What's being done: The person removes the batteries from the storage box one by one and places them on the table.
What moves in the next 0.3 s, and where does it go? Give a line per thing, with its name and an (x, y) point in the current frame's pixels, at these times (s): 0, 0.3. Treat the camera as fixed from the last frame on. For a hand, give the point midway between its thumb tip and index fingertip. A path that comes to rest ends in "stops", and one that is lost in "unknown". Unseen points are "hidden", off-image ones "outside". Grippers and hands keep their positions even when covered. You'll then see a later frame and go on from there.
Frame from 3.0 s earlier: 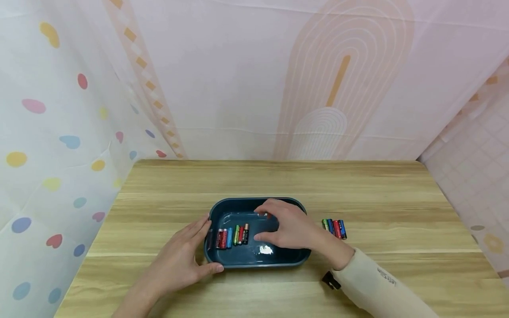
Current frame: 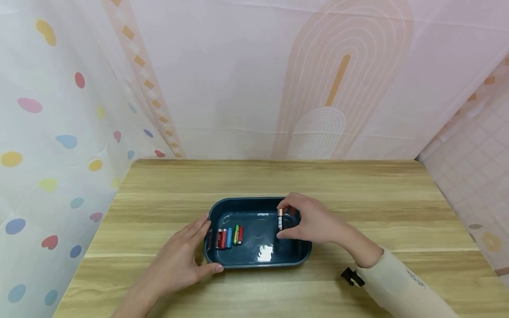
black and copper battery: (280, 220) (302, 215)
right hand: (266, 222) (285, 216)

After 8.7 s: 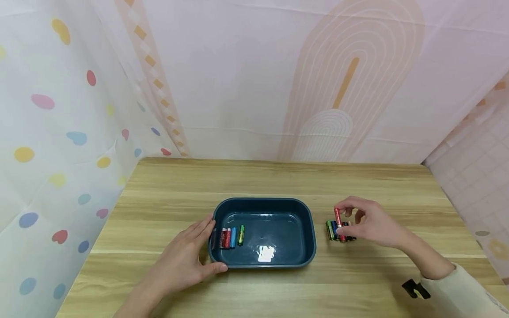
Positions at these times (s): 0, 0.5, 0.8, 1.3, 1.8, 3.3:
red battery: (338, 218) (355, 221) (359, 227) (355, 231) stops
right hand: (322, 220) (339, 222) (341, 227) (338, 231) (337, 231) (317, 210)

